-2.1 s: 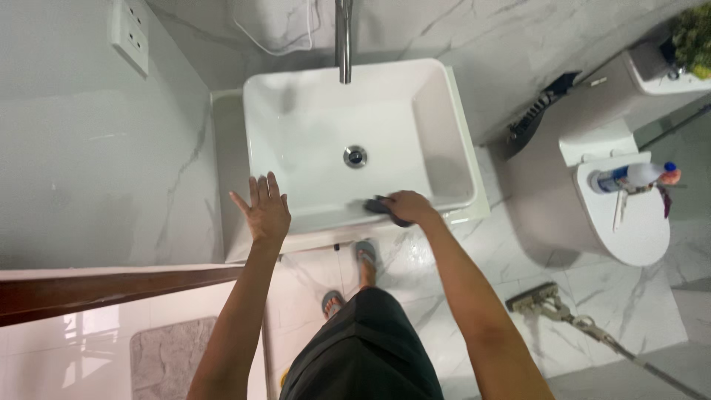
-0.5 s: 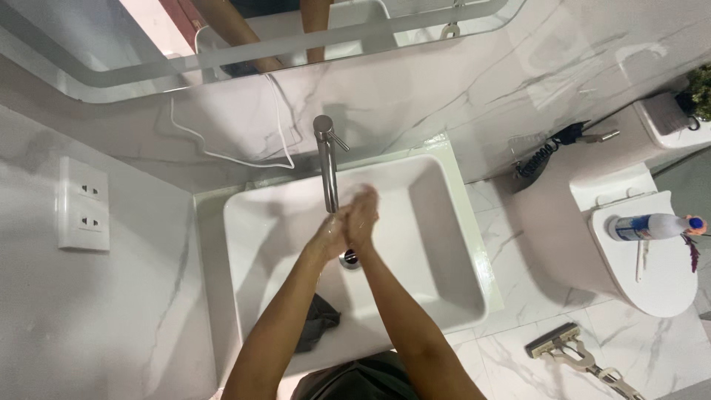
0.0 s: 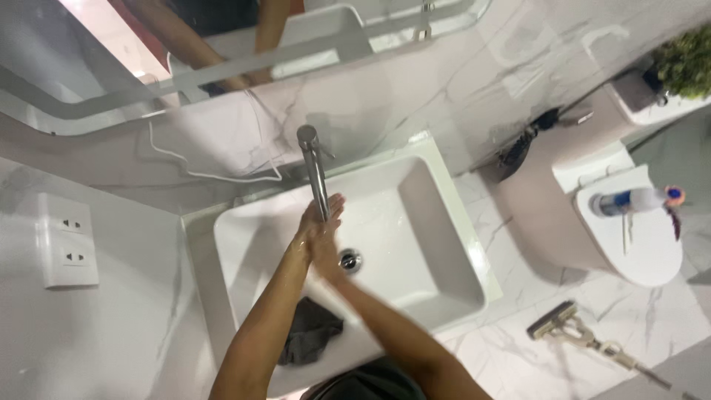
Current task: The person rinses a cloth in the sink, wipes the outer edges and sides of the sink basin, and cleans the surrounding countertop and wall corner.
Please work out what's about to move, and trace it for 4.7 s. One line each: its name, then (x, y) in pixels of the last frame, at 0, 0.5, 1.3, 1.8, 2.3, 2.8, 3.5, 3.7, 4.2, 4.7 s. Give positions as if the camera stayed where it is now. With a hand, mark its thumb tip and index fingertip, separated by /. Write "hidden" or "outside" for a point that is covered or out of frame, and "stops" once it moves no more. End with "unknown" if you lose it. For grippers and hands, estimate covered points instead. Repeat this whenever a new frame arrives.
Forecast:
left hand: (331, 204)/(340, 196) (318, 204)/(330, 201) (394, 240)/(395, 250) (355, 217)/(351, 224) (349, 230)/(343, 226) (338, 237)/(327, 217) (326, 232)/(314, 217) (298, 234)/(287, 215) (295, 185)/(295, 185) (305, 172)/(306, 169)
right hand: (345, 203)/(353, 188) (323, 198)/(319, 194) (408, 281)/(411, 284) (415, 262)/(423, 266) (315, 218)/(313, 220) (308, 202)/(304, 201) (317, 193)/(310, 197) (318, 192)/(314, 187) (336, 189)/(337, 191) (322, 184)/(335, 200)

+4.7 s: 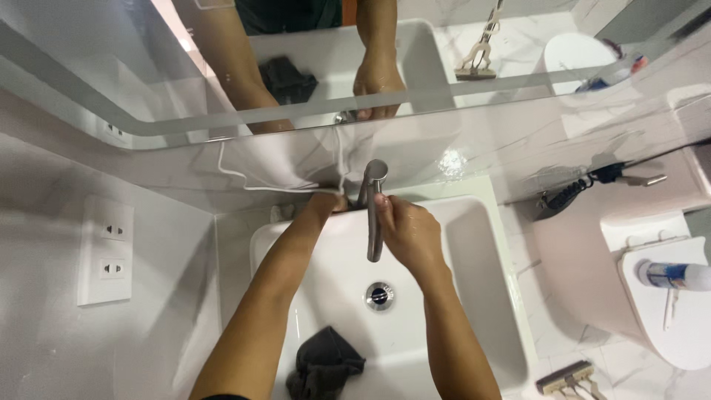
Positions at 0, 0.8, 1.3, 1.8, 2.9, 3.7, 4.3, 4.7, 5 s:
crumpled white tissue: (282, 212) hidden hidden (212, 291) outside outside outside outside outside
left hand: (354, 176)/(355, 174) (273, 204)/(275, 201) (260, 216)/(259, 208) (252, 260)/(239, 242) (586, 393)/(610, 349) outside outside outside outside
right hand: (379, 194)/(385, 213) (400, 192)/(397, 222) (384, 205)/(391, 224) (366, 253)/(374, 264) (599, 385)/(599, 372) outside outside outside (683, 388)/(680, 386)

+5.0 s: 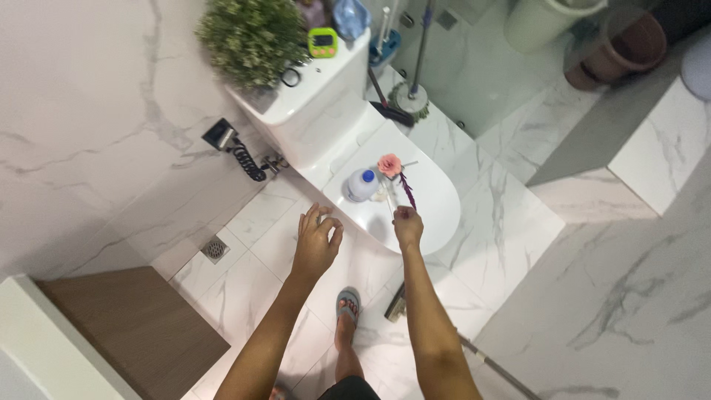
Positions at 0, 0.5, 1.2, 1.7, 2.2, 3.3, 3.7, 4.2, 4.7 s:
left hand: (339, 230)/(337, 229) (252, 286)/(248, 283) outside outside outside outside outside outside outside
right hand: (395, 212)/(398, 209) (262, 260)/(262, 253) outside outside outside outside outside outside outside

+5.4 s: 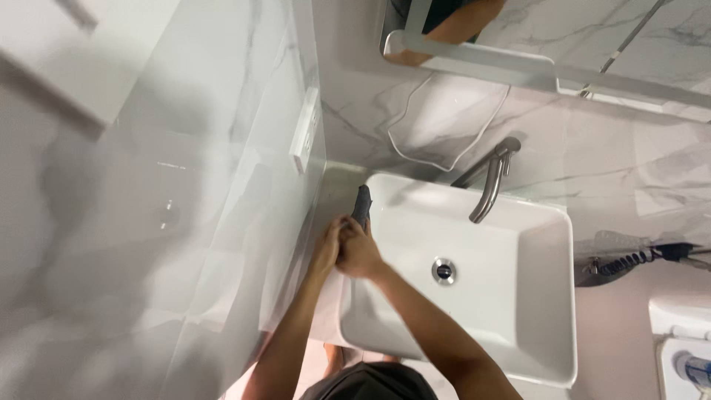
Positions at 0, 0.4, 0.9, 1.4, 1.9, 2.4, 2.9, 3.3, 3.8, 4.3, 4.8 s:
dark gray cloth: (361, 209) (370, 184) (376, 186) (344, 231) (341, 237) (351, 200) (355, 225) (337, 269) (346, 235) (351, 256) (339, 294)
left hand: (331, 222)/(335, 216) (363, 184)/(360, 175) (372, 194)/(367, 179) (360, 226)/(352, 210) (357, 223)/(351, 208) (357, 220)/(353, 206) (354, 236)/(352, 222) (343, 264)/(341, 250) (352, 238)/(351, 224) (357, 257)/(355, 244) (344, 278)/(346, 266)
right hand: (338, 255)/(338, 239) (405, 186)/(410, 169) (397, 186)/(405, 163) (388, 192)/(396, 165) (386, 248)/(400, 225) (389, 252)/(400, 231) (387, 250)/(398, 229) (386, 250)/(399, 232) (386, 252)/(399, 235) (402, 290)/(419, 268) (410, 339)/(430, 317)

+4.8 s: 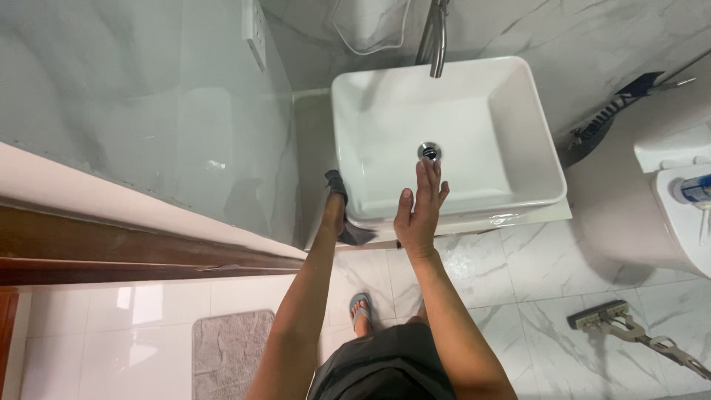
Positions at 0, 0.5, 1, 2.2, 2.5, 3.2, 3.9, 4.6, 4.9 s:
dark gray cloth: (341, 207) (363, 229) (493, 227) (399, 235) (413, 233) (475, 225) (516, 219) (402, 229) (436, 225)
left hand: (339, 187)/(339, 182) (345, 204)/(350, 197) (478, 208)/(491, 196) (424, 234)/(401, 215) (421, 245)/(413, 230) (468, 240)/(462, 226) (509, 229)/(501, 229) (400, 242)/(387, 232) (437, 238)/(424, 230)
right hand: (408, 188)/(419, 163) (467, 184)/(478, 159) (612, 201)/(624, 178) (572, 221)/(582, 201) (590, 228)/(600, 209) (591, 233)/(599, 213) (570, 228)/(581, 209) (559, 217)/(571, 196) (565, 216)/(577, 196)

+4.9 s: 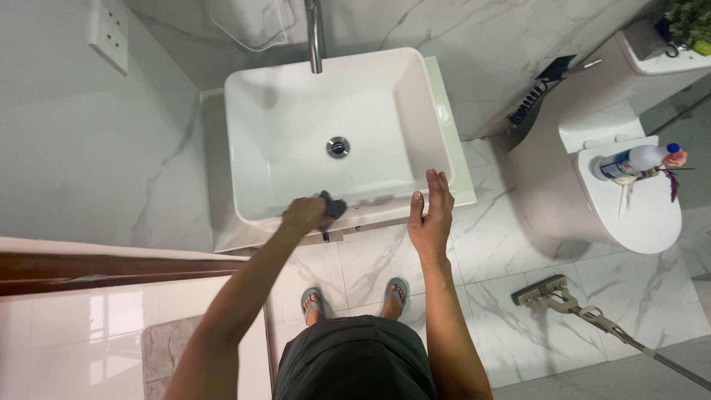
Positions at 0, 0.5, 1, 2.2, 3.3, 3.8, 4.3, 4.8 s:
dark gray cloth: (331, 208) (415, 196) (296, 217) (325, 206) (319, 200) (425, 185) (354, 200) (410, 205)
left hand: (331, 221)/(320, 214) (404, 206)/(398, 203) (300, 228)/(284, 218) (318, 221)/(315, 192) (292, 188)/(288, 178) (266, 182)/(242, 164) (291, 183)/(276, 156) (386, 188)/(383, 176)
right hand: (417, 193)/(429, 172) (444, 209)/(457, 189) (406, 190)/(416, 167) (394, 187)/(404, 165) (325, 200)/(331, 176) (392, 205)/(400, 185) (331, 211)/(339, 198) (399, 203)/(427, 203)

